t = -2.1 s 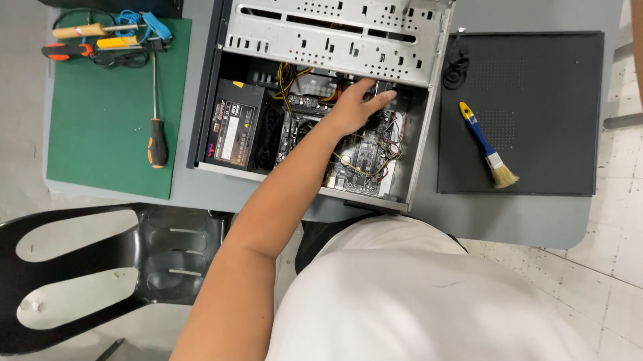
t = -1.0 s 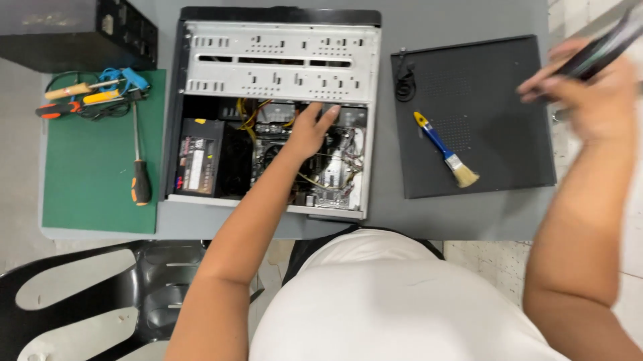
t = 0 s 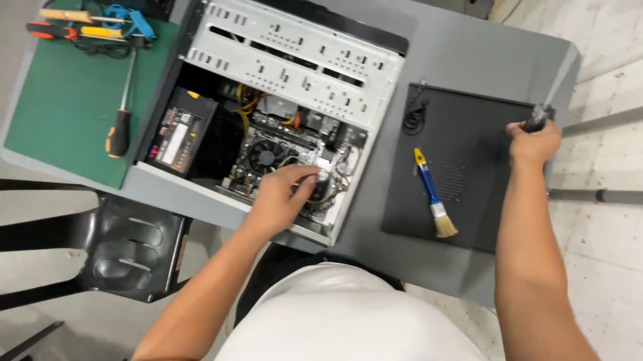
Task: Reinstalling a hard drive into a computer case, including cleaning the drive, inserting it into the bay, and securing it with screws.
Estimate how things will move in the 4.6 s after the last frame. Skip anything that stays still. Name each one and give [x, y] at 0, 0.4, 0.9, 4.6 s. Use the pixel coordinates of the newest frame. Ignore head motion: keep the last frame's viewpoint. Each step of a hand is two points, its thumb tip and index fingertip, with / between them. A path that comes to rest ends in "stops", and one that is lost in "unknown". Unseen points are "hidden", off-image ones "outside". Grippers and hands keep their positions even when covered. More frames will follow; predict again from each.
long screwdriver with dark translucent handle: [545, 108] [379, 217] [350, 188] [441, 108]
left hand: [312, 179]/[320, 171] [349, 200]/[356, 185] [288, 160]/[290, 143] [311, 133]/[279, 125]
right hand: [509, 129]/[522, 129] [346, 196]/[360, 209] [352, 217]/[378, 207] [504, 94]/[495, 73]

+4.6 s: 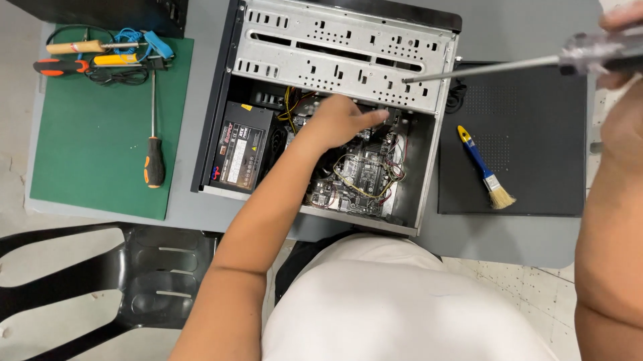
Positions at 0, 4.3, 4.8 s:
left hand: [394, 114]/[360, 112] [307, 194]/[302, 198] [304, 194]/[301, 198]

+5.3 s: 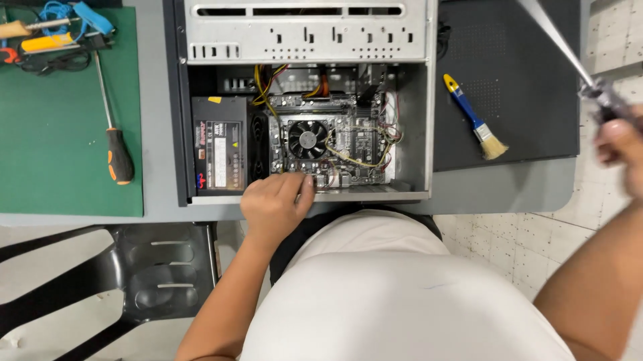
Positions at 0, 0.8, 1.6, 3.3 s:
long screwdriver with dark translucent handle: [583, 78] [521, 104] [510, 143] hidden
left hand: [308, 175]/[303, 184] [334, 136]/[337, 136] [397, 91]/[401, 77] [386, 100]/[391, 88]
right hand: [590, 131]/[589, 127] [550, 147]/[542, 139] [560, 184]/[555, 160] unknown

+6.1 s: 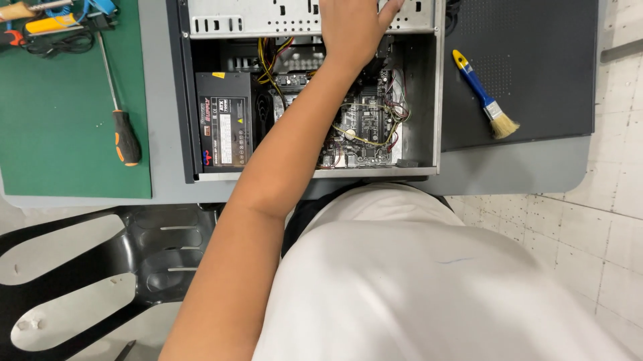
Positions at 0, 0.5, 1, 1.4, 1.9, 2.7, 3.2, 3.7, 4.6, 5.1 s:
long screwdriver with dark translucent handle: hidden hidden hidden [581, 22] [532, 67] stops
coiled black SATA cable: [452, 14] [452, 14] [452, 14] [452, 14] [452, 14] [513, 72] [443, 132] [418, 129] [410, 121] [402, 119]

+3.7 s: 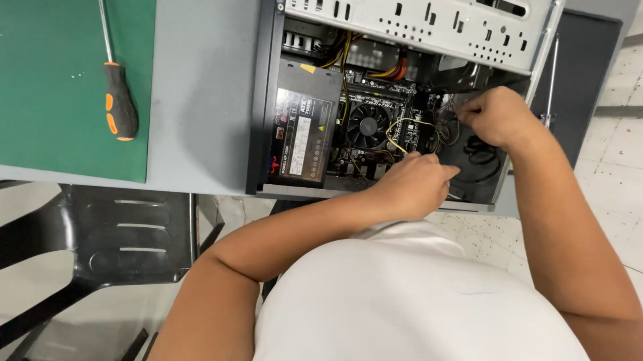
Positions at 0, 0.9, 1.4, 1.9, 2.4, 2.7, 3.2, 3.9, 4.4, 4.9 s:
coiled black SATA cable: [479, 156] [462, 142] [453, 137] [469, 121] [457, 103] [456, 92] [454, 94] [472, 106] [459, 135] [485, 129]
red, yellow and black power supply wires: [343, 48] [343, 48] [343, 48] [343, 48] [343, 48] [343, 48] [343, 48] [352, 40] [358, 34] [366, 62]
left hand: [445, 184]/[456, 174] [449, 190]/[440, 170] [448, 187]/[439, 167] [437, 144]/[446, 131] [428, 88]/[426, 96] [438, 91]/[439, 94] [430, 106]/[442, 81] [386, 82]/[377, 55] [377, 57]/[359, 59] [349, 100]/[353, 109]
right hand: [467, 113]/[460, 112] [456, 98]/[463, 102] [449, 90]/[455, 84] [457, 147]/[450, 135] [453, 112]/[458, 120] [453, 112]/[461, 122] [455, 107]/[462, 121] [459, 120]/[458, 117] [449, 120]/[446, 117] [414, 99]/[410, 88]

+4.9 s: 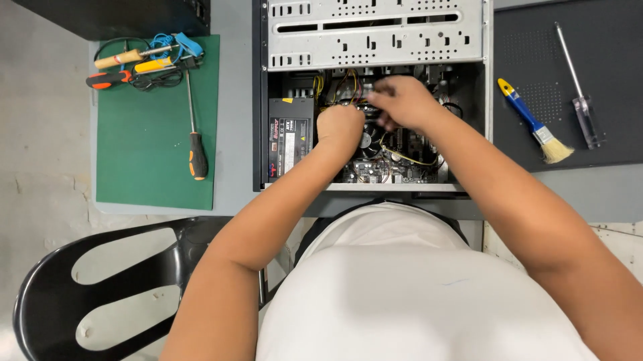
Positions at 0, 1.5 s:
red, yellow and black power supply wires: [347, 92] [367, 94]
left hand: [343, 123]/[347, 130] [357, 98]/[356, 100]
right hand: [372, 104]/[374, 99] [380, 105]/[390, 77]

